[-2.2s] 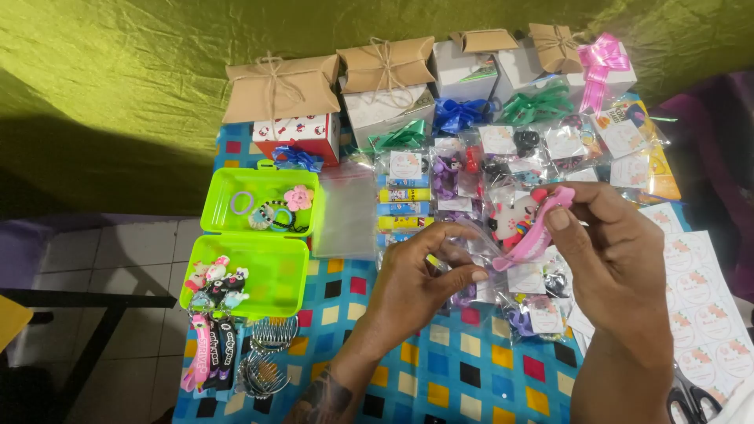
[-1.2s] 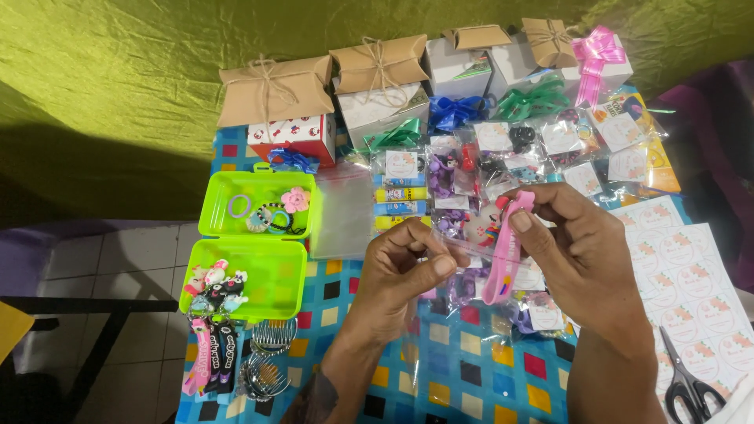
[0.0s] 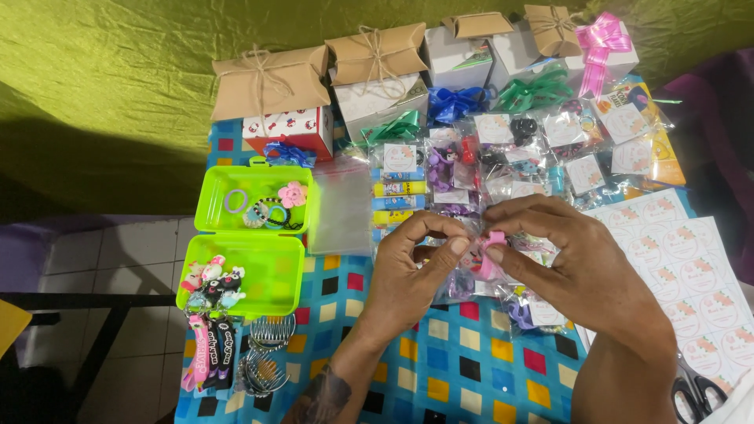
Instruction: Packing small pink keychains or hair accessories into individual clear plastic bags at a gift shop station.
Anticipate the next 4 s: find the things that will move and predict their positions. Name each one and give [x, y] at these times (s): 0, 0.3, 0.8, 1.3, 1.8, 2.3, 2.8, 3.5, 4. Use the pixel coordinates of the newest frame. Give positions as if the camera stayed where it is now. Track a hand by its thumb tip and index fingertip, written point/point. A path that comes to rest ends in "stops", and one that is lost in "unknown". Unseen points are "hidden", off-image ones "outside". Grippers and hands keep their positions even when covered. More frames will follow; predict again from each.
pink unicorn keychain with rainbow strap: [487, 256] [479, 265] [481, 258] [464, 245] [455, 237] [459, 232] [461, 248] [457, 253] [467, 259]
clear plastic zip bag: [471, 264] [476, 266] [481, 263] [467, 253] [462, 241] [465, 240] [466, 252] [463, 254] [470, 256]
left hand: [463, 241]/[465, 239] [481, 252]/[481, 248] [482, 269]/[480, 217] [459, 231]/[455, 218] [443, 223]/[440, 203] [465, 247]/[450, 192] [472, 255]/[472, 233] [467, 256]/[469, 220] [464, 273]/[472, 207]
right hand: [490, 256]/[484, 231] [481, 272]/[466, 255] [479, 250]/[471, 249] [480, 275]/[460, 222] [469, 271]/[465, 257] [483, 252]/[485, 250] [486, 255]/[481, 250] [493, 262]/[480, 251] [502, 256]/[485, 244]

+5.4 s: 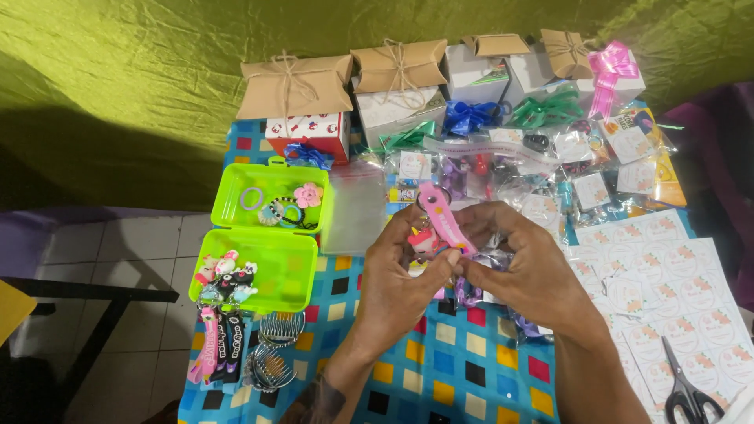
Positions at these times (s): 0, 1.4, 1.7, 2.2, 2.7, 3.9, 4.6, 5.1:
pink unicorn keychain with rainbow strap: [437, 224] [414, 219] [406, 221] [413, 229] [411, 228] [428, 230] [420, 235] [426, 240]
clear plastic zip bag: [465, 200] [412, 190] [389, 190] [387, 209] [383, 209] [407, 201] [409, 199] [423, 205]
left hand: [454, 251]/[432, 212] [431, 244]/[354, 187] [434, 236]/[347, 184] [446, 240]/[351, 191] [440, 236]/[348, 185] [424, 228]/[415, 187] [391, 214]/[413, 206] [390, 210]/[416, 202]
right hand: [455, 256]/[454, 224] [439, 262]/[440, 250] [446, 244]/[444, 236] [458, 229]/[459, 232] [449, 238]/[450, 230] [456, 244]/[459, 233] [466, 238]/[463, 214] [463, 252]/[450, 245]

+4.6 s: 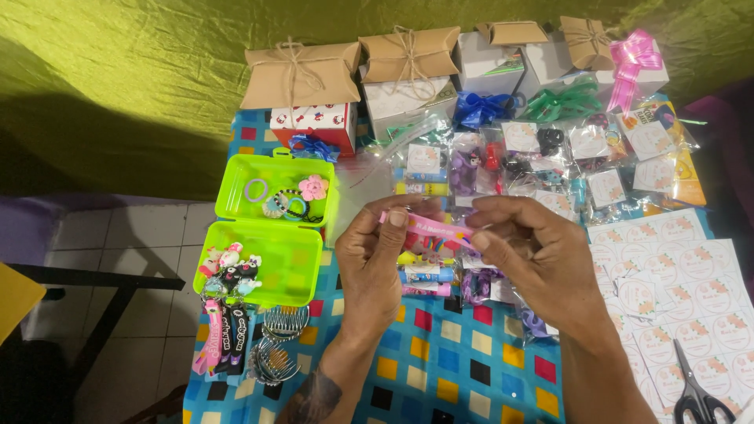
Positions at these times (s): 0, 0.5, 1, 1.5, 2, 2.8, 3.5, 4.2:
pink unicorn keychain with rainbow strap: [429, 232] [434, 237] [448, 283] [442, 314] [451, 370] [441, 361] [447, 373] [457, 362]
clear plastic zip bag: [418, 194] [433, 200] [469, 260] [457, 306] [462, 360] [462, 351] [466, 366] [463, 352]
left hand: [400, 211]/[423, 202] [398, 206]/[425, 197] [458, 289]/[443, 295] [434, 297]/[442, 300] [447, 357]/[413, 315] outside/[469, 397] [448, 370]/[425, 319] [455, 377]/[453, 325]
right hand: [477, 236]/[474, 210] [473, 250]/[460, 242] [469, 301]/[465, 298] [466, 336]/[462, 325] [478, 397]/[482, 371] outside/[445, 355] [475, 402]/[497, 362] [497, 359]/[494, 350]

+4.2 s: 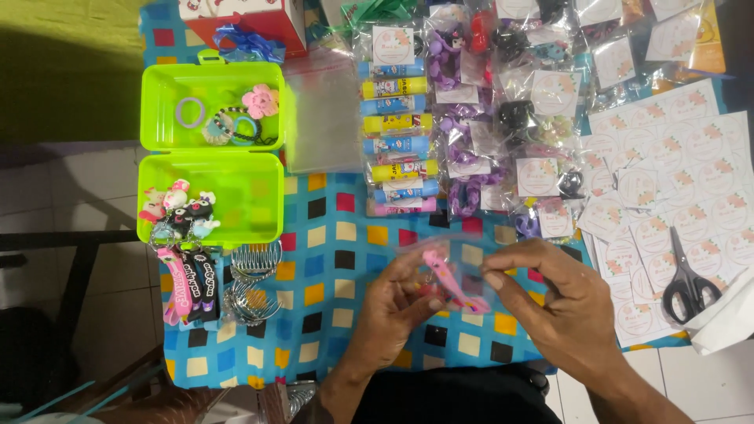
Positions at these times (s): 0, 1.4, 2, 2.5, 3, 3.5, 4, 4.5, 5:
pink unicorn keychain with rainbow strap: [448, 283] [433, 263] [447, 273] [452, 276] [455, 266] [455, 261] [458, 251] [454, 248] [457, 245]
clear plastic zip bag: [454, 271] [446, 254] [473, 260] [473, 261] [473, 253] [474, 246] stops
small white floral label: [603, 220] [613, 225] [599, 215] [511, 248] [491, 257] [487, 258] [488, 262] [487, 261] [482, 259]
left hand: [446, 297]/[442, 244] [444, 268]/[439, 243] [465, 280]/[463, 257] [467, 282]/[465, 249] [467, 275]/[457, 230] [475, 285]/[439, 209] [479, 283]/[449, 208] [476, 282]/[442, 209] [475, 284]/[440, 210]
right hand: [491, 275]/[488, 265] [598, 240]/[610, 207] [615, 221]/[626, 206] [533, 249]/[513, 230] [504, 267]/[493, 241] [500, 256]/[493, 257] [498, 252]/[492, 247] [495, 247]/[493, 252] [490, 255]/[490, 247]

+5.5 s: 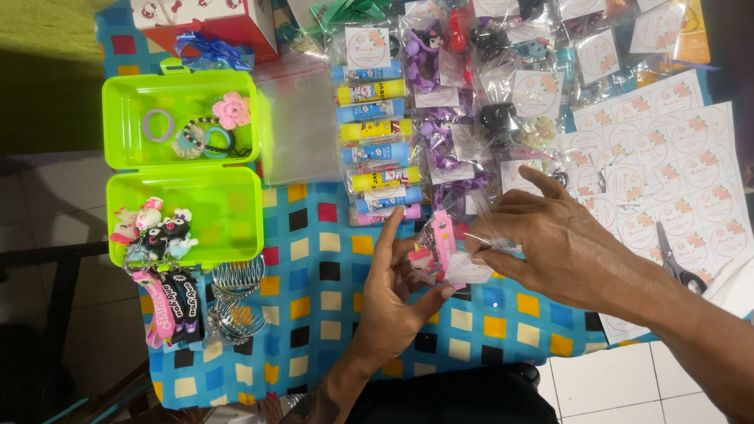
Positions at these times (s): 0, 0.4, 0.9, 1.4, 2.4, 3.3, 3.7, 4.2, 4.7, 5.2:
pink unicorn keychain with rainbow strap: [437, 247] [436, 246] [439, 245] [426, 248] [434, 269] [441, 274] [450, 274] [446, 264] [442, 229] [445, 212]
clear plastic zip bag: [459, 247] [461, 247] [460, 253] [451, 248] [458, 258] [462, 260] [467, 278] [460, 265] [463, 229] [466, 214]
small white floral label: [468, 269] [467, 273] [464, 284] [458, 276] [464, 273] [473, 275] [481, 293] [475, 277] [475, 241] [476, 229]
left hand: [451, 288]/[397, 212] [437, 269]/[434, 238] [442, 272]/[437, 239] [434, 267]/[422, 244] [423, 258]/[426, 248] [436, 279]/[434, 257] [430, 259]/[431, 250] [421, 251]/[422, 244] [426, 217]/[421, 212] [439, 193]/[431, 178]
right hand: [478, 260]/[470, 240] [477, 258]/[478, 241] [473, 262]/[488, 253] [483, 265]/[476, 214] [499, 273]/[502, 266] [495, 277]/[495, 268] [501, 261]/[503, 249] [489, 254]/[489, 250] [498, 218]/[502, 217] [500, 195]/[506, 192]

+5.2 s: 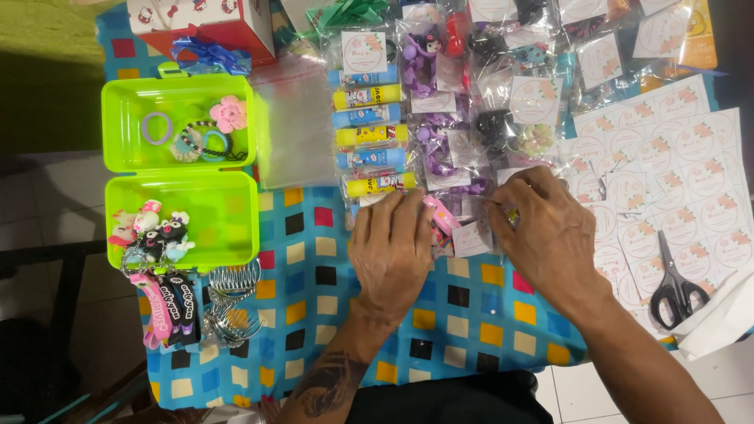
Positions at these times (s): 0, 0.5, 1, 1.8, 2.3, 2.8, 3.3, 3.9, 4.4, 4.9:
pink unicorn keychain with rainbow strap: [439, 220] [438, 221] [437, 220] [424, 220] [424, 220] [424, 220] [424, 220] [424, 220] hidden hidden
clear plastic zip bag: hidden hidden hidden [292, 125] [282, 131] [351, 233] [369, 302] stops
pink strap keychain with white and pink charm: [150, 266] [150, 266] [150, 266] [150, 266] [150, 266] [150, 266] [150, 266] [143, 253] [141, 262] [164, 253]
left hand: [431, 203]/[424, 188] [436, 247]/[448, 237] [437, 248]/[449, 235] [345, 244]/[342, 248] [321, 242]/[330, 237] [339, 266]/[359, 257] [277, 269]/[272, 252] [156, 287]/[108, 278] [158, 288]/[122, 280] [146, 301]/[122, 287]
right hand: [496, 204]/[501, 201] [469, 235]/[467, 234] [479, 240]/[468, 235] [326, 172]/[323, 174] [301, 174]/[307, 178] [361, 351]/[362, 294] [444, 234]/[446, 203] [156, 212]/[130, 210] [132, 229]/[102, 228] [169, 243]/[134, 234]

